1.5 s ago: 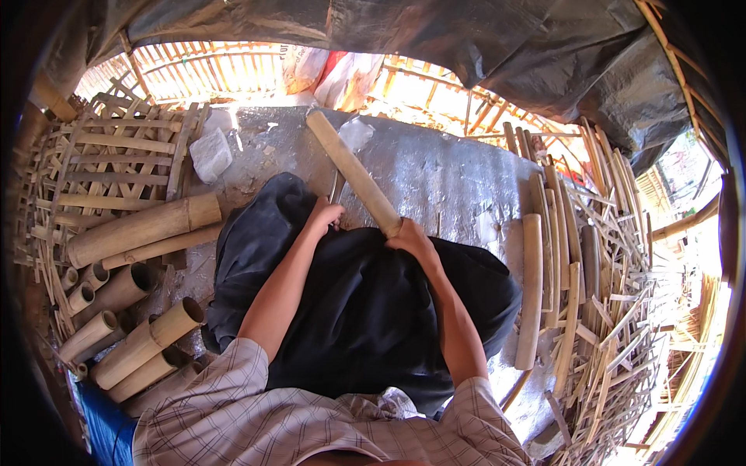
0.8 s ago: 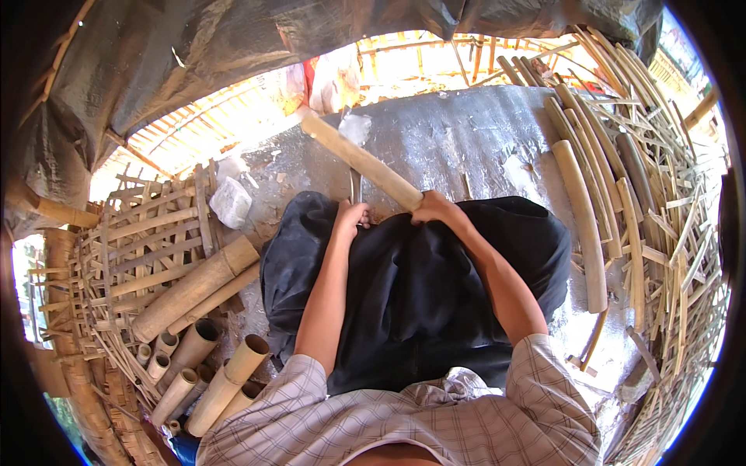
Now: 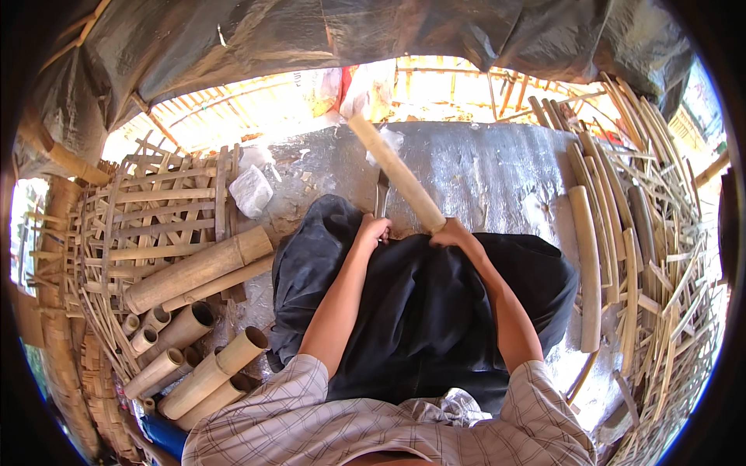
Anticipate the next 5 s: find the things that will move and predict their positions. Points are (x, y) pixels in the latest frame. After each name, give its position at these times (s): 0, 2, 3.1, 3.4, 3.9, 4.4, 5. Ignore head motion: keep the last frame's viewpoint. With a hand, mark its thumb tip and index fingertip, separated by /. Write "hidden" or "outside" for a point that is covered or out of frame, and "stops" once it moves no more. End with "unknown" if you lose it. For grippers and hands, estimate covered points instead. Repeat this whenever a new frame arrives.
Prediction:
metal-handled knife: (381, 198) (366, 192) (333, 203) (329, 202) (337, 201) (342, 193) (354, 201)
thick-walled bamboo tube: (397, 172) (399, 178) (449, 188) stops
thin-walled bamboo tube: (607, 225) (607, 225) (607, 225) (599, 220) (620, 155) (492, 132) (383, 227)
left hand: (395, 222)/(392, 222) (371, 217)/(362, 218) (350, 201)/(339, 215) (356, 205)/(346, 218) (371, 199)/(362, 210) (373, 193)/(366, 201) (383, 210)/(378, 207)
right hand: (438, 239)/(445, 230) (416, 223)/(421, 219) (597, 290)/(615, 282) (602, 288)/(612, 288) (658, 151)/(671, 149) (422, 36)/(441, 17) (440, 163)/(447, 147)

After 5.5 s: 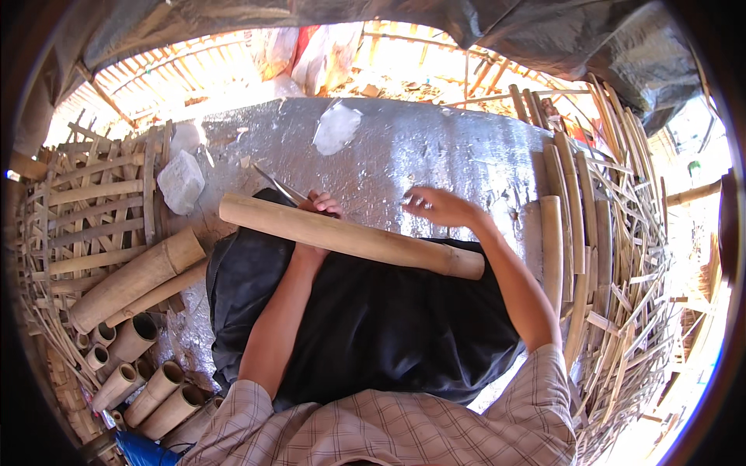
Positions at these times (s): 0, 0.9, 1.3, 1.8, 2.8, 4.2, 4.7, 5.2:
metal-handled knife: (287, 192) (314, 144) (309, 149) (309, 154) (303, 158) (319, 142) (319, 148) (299, 159)
thick-walled bamboo tube: (417, 195) (417, 195) (417, 195) (417, 195) (452, 135) (405, 36) outside (180, 111)
thin-walled bamboo tube: (352, 239) (348, 208) (339, 196) (334, 150) (347, 133) (346, 204) (349, 206) (354, 207)
left hand: (317, 198)/(316, 196) (338, 172)/(341, 152) (341, 174)/(337, 175) (339, 170)/(339, 175) (338, 183)/(337, 185) (352, 169)/(351, 167) (338, 171)/(339, 169) (332, 168)/(328, 167)
right hand: (408, 211)/(410, 199) (393, 212)/(396, 187) (426, 148)/(426, 143) (440, 110)/(441, 112) (417, 159)/(407, 148) (453, 70)/(457, 52) outside (497, 50)/(521, 27)

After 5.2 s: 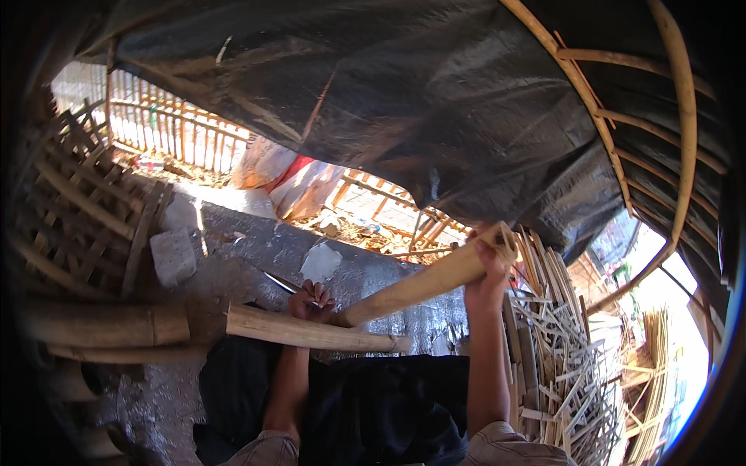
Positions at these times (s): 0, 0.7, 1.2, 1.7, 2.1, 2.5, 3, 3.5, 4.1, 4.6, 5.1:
metal-handled knife: (286, 284) (303, 274) (262, 321) (261, 342) (258, 338) (259, 338) (258, 338) (254, 335) (258, 335) stops
thick-walled bamboo tube: (429, 281) (429, 246) (454, 326) (441, 373) (419, 400) (414, 403) (424, 393) (418, 391) (414, 389) (451, 348) (441, 324)
thin-walled bamboo tube: (315, 334) (331, 335) (309, 357) (297, 375) (292, 375) (286, 376) (292, 372) (287, 370) (289, 370) (310, 368) (314, 372)
left hand: (313, 299)/(309, 298) (321, 297)/(317, 295) (276, 322)/(273, 322) (282, 345)/(274, 346) (281, 341)/(276, 343) (279, 341)/(275, 343) (280, 340)/(275, 344) (278, 337)/(272, 342) (280, 338)/(275, 343) (285, 342)/(281, 345) (293, 343)/(289, 348)
right hand: (477, 244)/(490, 225) (453, 208)/(451, 203) (441, 337)/(467, 321) (438, 386)/(465, 367) (418, 426)/(439, 404) (417, 431)/(435, 410) (430, 425)/(449, 398) (427, 426)/(448, 398) (424, 424)/(447, 398) (472, 375)/(490, 355) (513, 332)/(522, 328)

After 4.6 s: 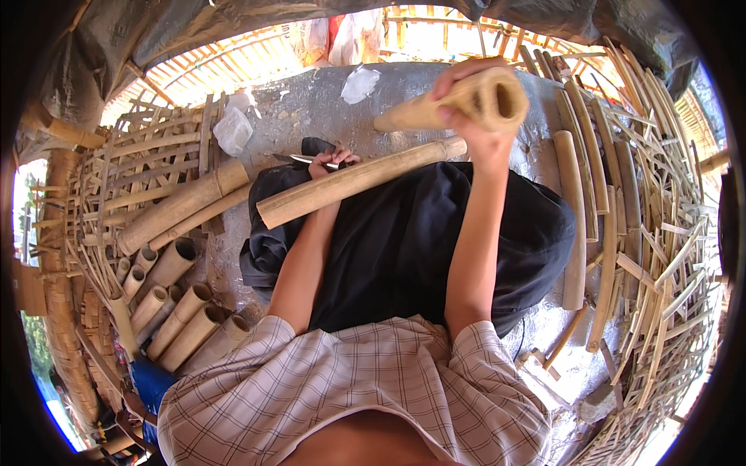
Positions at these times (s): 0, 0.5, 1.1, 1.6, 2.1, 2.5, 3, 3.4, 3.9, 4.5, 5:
thick-walled bamboo tube: (455, 107) (487, 108) (482, 166) (473, 151) (552, 168) (574, 238) (538, 176) stops
thin-walled bamboo tube: (359, 178) (361, 180) (355, 189) (356, 172) (369, 195) (369, 184) (364, 182) (368, 185) (377, 160) (387, 167) (401, 177)
right hand: (439, 111)/(460, 83) (549, 93)/(574, 99) (533, 234)/(549, 205) (466, 211)/(484, 194) (538, 258)/(547, 231) (555, 324)/(578, 305) (525, 201)/(541, 161) (392, 183)/(371, 166) (417, 161)/(409, 136) (415, 165)/(409, 135) (422, 180)/(406, 156)

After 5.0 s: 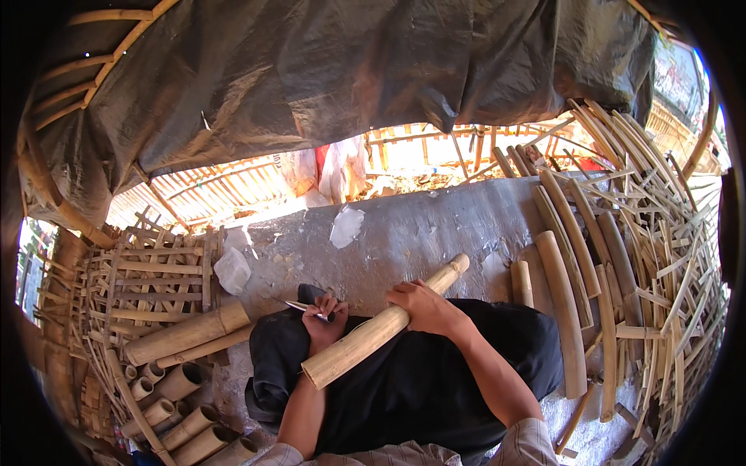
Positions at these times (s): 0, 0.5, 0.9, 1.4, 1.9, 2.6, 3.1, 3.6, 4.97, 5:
metal-handled knife: (300, 306) (301, 304) (305, 305) (302, 304) (365, 285) (370, 296) (370, 285) (364, 288) (283, 257) (284, 255)
thin-walled bamboo tube: (387, 323) (379, 333) (380, 331) (378, 332) (379, 333) (364, 271) (410, 196) (386, 204) (374, 216) (374, 214)
left hand: (317, 310)/(317, 312) (319, 306)/(319, 307) (328, 304)/(327, 306) (325, 305)/(325, 306) (361, 335)/(369, 322) (376, 310)/(379, 303) (375, 310)/(375, 303) (367, 319)/(366, 312) (320, 329)/(309, 327) (322, 329)/(310, 327)
right hand: (407, 322)/(390, 302) (383, 332)/(366, 320) (384, 332)/(368, 320) (388, 333)/(368, 320) (386, 331)/(367, 317) (380, 309)/(387, 266) (374, 241)/(401, 198) (366, 234)/(392, 206) (358, 245)/(388, 205) (358, 243)/(388, 204)

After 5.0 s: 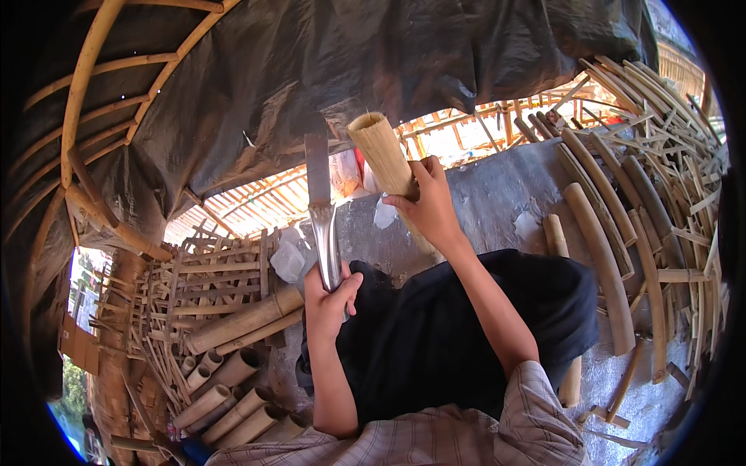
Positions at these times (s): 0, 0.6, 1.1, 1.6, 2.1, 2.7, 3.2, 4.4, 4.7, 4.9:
metal-handled knife: (322, 216) (328, 204) (308, 210) (349, 206) (368, 202) (358, 179) (374, 181) (386, 156) (405, 157) (406, 152)
thin-walled bamboo tube: (395, 177) (382, 186) (369, 191) (395, 177) (417, 175) (417, 158) (431, 171) (444, 189) stops
left hand: (358, 277)/(348, 277) (335, 260)/(319, 250) (328, 266)/(310, 265) (350, 267)/(336, 250) (367, 267)/(341, 252) (363, 237)/(344, 232) (370, 243)/(344, 223) (319, 216)/(329, 171) (328, 219)/(337, 198) (341, 234)/(347, 205)
right hand: (386, 204)/(406, 168) (383, 208)/(396, 177) (379, 211)/(387, 182) (379, 192)/(402, 155) (398, 180)/(428, 155) (413, 170)/(428, 152) (436, 175)/(431, 141) (433, 168)/(462, 115) (436, 166)/(456, 117) (433, 155)/(454, 118)

